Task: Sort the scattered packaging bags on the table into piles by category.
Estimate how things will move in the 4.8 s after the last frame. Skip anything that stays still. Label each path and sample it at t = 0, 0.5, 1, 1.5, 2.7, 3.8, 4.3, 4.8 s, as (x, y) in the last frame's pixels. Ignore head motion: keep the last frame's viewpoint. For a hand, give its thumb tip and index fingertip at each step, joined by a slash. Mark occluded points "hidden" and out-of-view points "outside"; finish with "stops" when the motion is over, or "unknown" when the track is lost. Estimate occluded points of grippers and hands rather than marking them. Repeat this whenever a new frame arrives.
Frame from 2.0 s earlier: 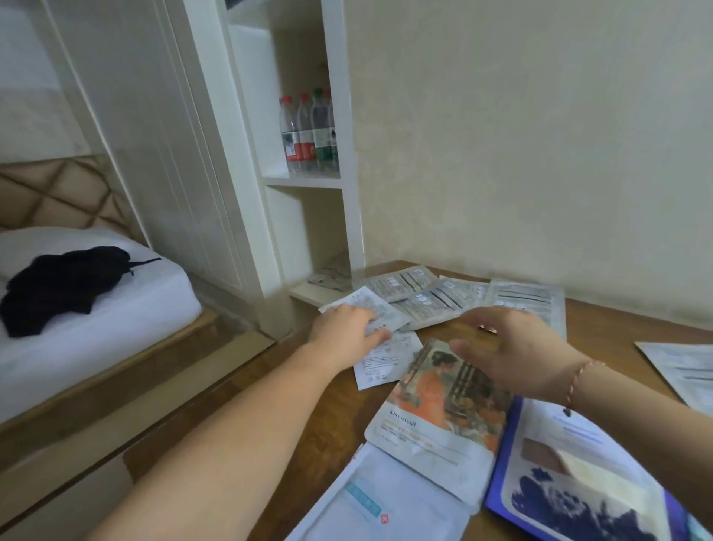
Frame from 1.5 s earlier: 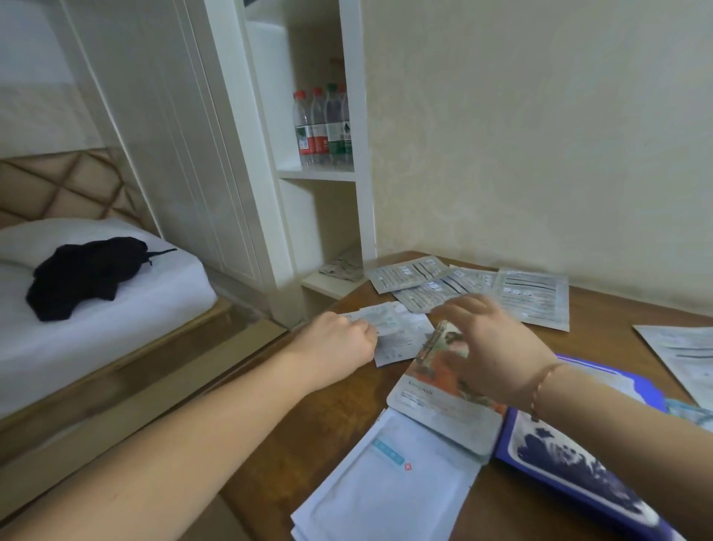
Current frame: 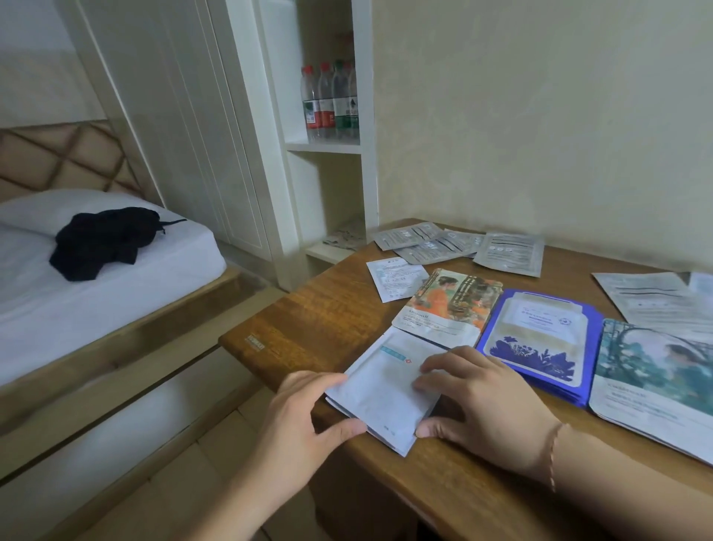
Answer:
white mask packet with teal label: (398, 278) (398, 278) (398, 278) (398, 278) (294, 358) (401, 348) (398, 383) (388, 384)
left hand: (365, 424)/(351, 374) (350, 424)/(351, 383) (344, 420)/(350, 384) (368, 297)/(376, 279) (237, 397)/(268, 405) (392, 413)/(373, 357) (387, 433)/(362, 380) (383, 428)/(358, 383)
right hand: (410, 423)/(413, 387) (436, 425)/(440, 421) (430, 477)/(423, 436) (439, 419)/(426, 416) (288, 400)/(279, 373) (411, 315)/(403, 303) (414, 336)/(408, 317) (388, 446)/(380, 354)

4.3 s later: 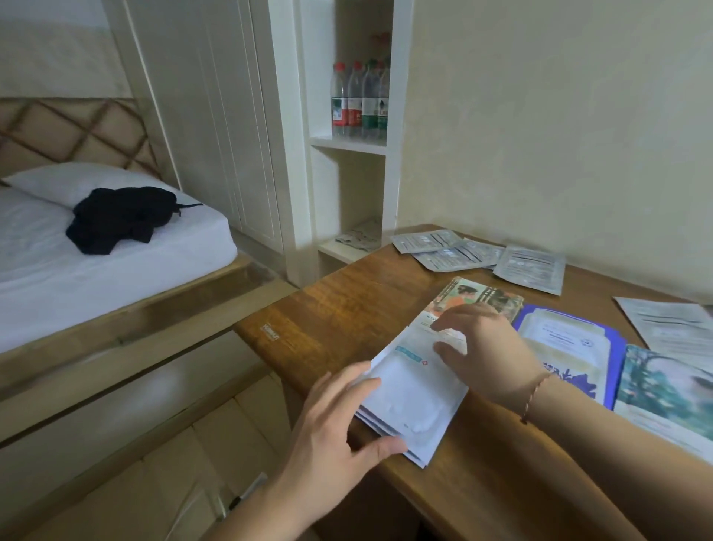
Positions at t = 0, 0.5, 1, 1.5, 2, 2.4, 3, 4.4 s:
white mask packet with teal label: (412, 388) (405, 388) (413, 390) (426, 406) stops
white mask packet with teal label: outside outside outside outside outside outside outside (426, 353)
left hand: (403, 437)/(379, 381) (400, 432)/(375, 383) (385, 405)/(375, 383) (493, 344)/(470, 319) outside outside outside (389, 344)/(387, 333)
right hand: (434, 342)/(428, 322) (404, 451)/(399, 357) (402, 450)/(399, 356) (481, 402)/(484, 330) outside outside outside (483, 318)/(474, 314)

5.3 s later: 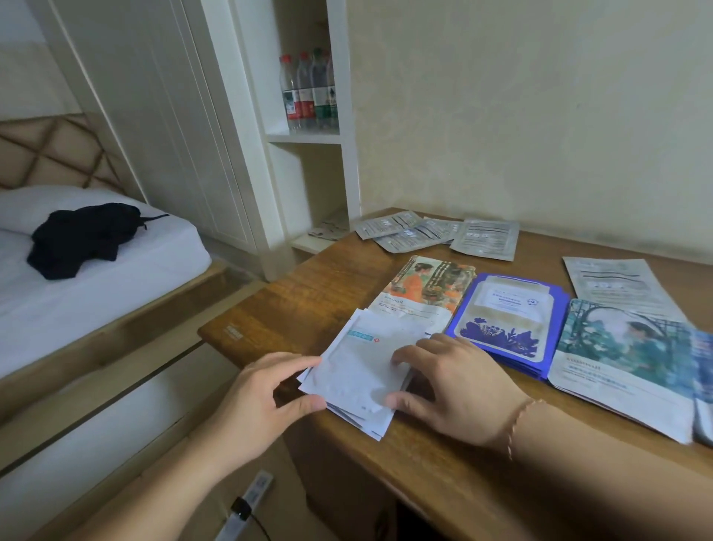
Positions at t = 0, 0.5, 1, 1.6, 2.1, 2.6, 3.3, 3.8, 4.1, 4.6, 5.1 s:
left hand: (325, 402)/(323, 357) (324, 399)/(323, 351) (343, 422)/(335, 321) (489, 314)/(473, 281) outside outside outside outside outside outside/(706, 472) outside/(679, 459)
right hand: (381, 397)/(387, 358) (379, 426)/(383, 372) (402, 410)/(397, 393) (581, 369)/(570, 346) outside outside outside outside/(695, 393) (677, 439)/(663, 387) outside outside

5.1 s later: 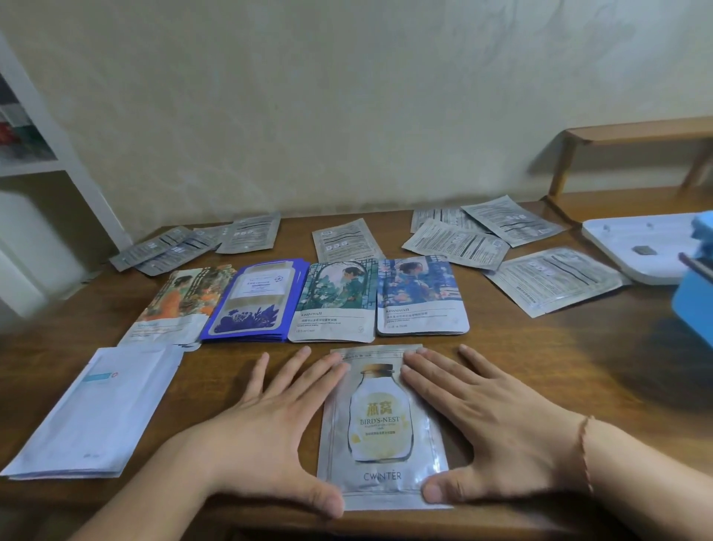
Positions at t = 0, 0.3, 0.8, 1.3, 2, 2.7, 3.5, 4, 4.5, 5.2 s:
silver bird's nest mask packet: (555, 279) (555, 279) (555, 279) (555, 279) (544, 364) (474, 318) (393, 432) (398, 429) (396, 411) (396, 411)
left hand: (348, 512)/(349, 356) (336, 520)/(349, 353) (335, 522)/(356, 351) (347, 498)/(359, 347) (546, 406)/(562, 366) (461, 217)/(471, 226) (362, 512)/(366, 350) (341, 502)/(340, 372) (353, 456)/(351, 339) (348, 250)/(336, 233)
right hand: (424, 492)/(402, 358) (432, 499)/(405, 354) (435, 498)/(415, 349) (451, 472)/(425, 330) (614, 459)/(575, 385) (562, 379)/(565, 319) (424, 488)/(421, 384) (419, 495)/(423, 370) (427, 413)/(413, 363) (351, 220)/(365, 227)

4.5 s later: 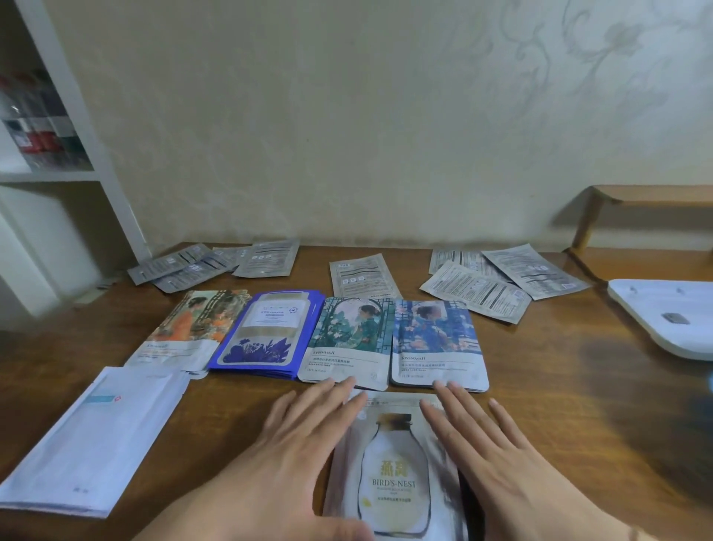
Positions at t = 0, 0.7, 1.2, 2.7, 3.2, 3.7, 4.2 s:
silver bird's nest mask packet: (364, 278) (364, 278) (365, 275) (403, 427) (390, 488) (396, 471) hidden
left hand: (359, 526)/(366, 389) (367, 288)/(355, 268) (356, 293)/(346, 275) (366, 413)/(334, 343) outside/(361, 493) (326, 540)/outside (221, 271)/(220, 256)
right hand: (442, 483)/(428, 420) (373, 259)/(385, 266) (386, 268)/(396, 269) (429, 354)/(424, 335) (433, 400)/(436, 366) (437, 522)/(420, 427) (289, 254)/(296, 256)

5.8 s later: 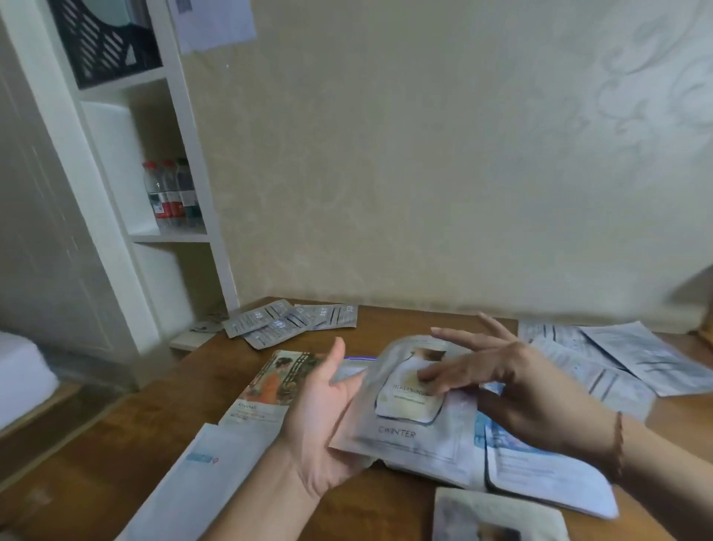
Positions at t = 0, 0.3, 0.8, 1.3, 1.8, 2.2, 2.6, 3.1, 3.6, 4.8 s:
silver bird's nest mask packet: (414, 404) (455, 448) outside outside (489, 512) (489, 512) (489, 512) (489, 512) (489, 512) hidden
silver bird's nest mask packet: (596, 379) (596, 379) (596, 379) (596, 379) (596, 379) (563, 377) (578, 358) (594, 319) (579, 416) outside
left hand: (354, 342)/(420, 373) (426, 431)/(457, 404) outside outside (547, 357)/(536, 352) (538, 355)/(515, 345) (539, 338)/(550, 340) (519, 289)/(539, 316) (537, 385)/(546, 387) outside
right hand: (449, 391)/(424, 393) (516, 378)/(493, 363) (538, 534)/(528, 490) outside (621, 417)/(624, 386) (603, 406)/(605, 397) (600, 400)/(610, 357) (641, 364)/(615, 345) (631, 400)/(605, 392) outside/(514, 489)

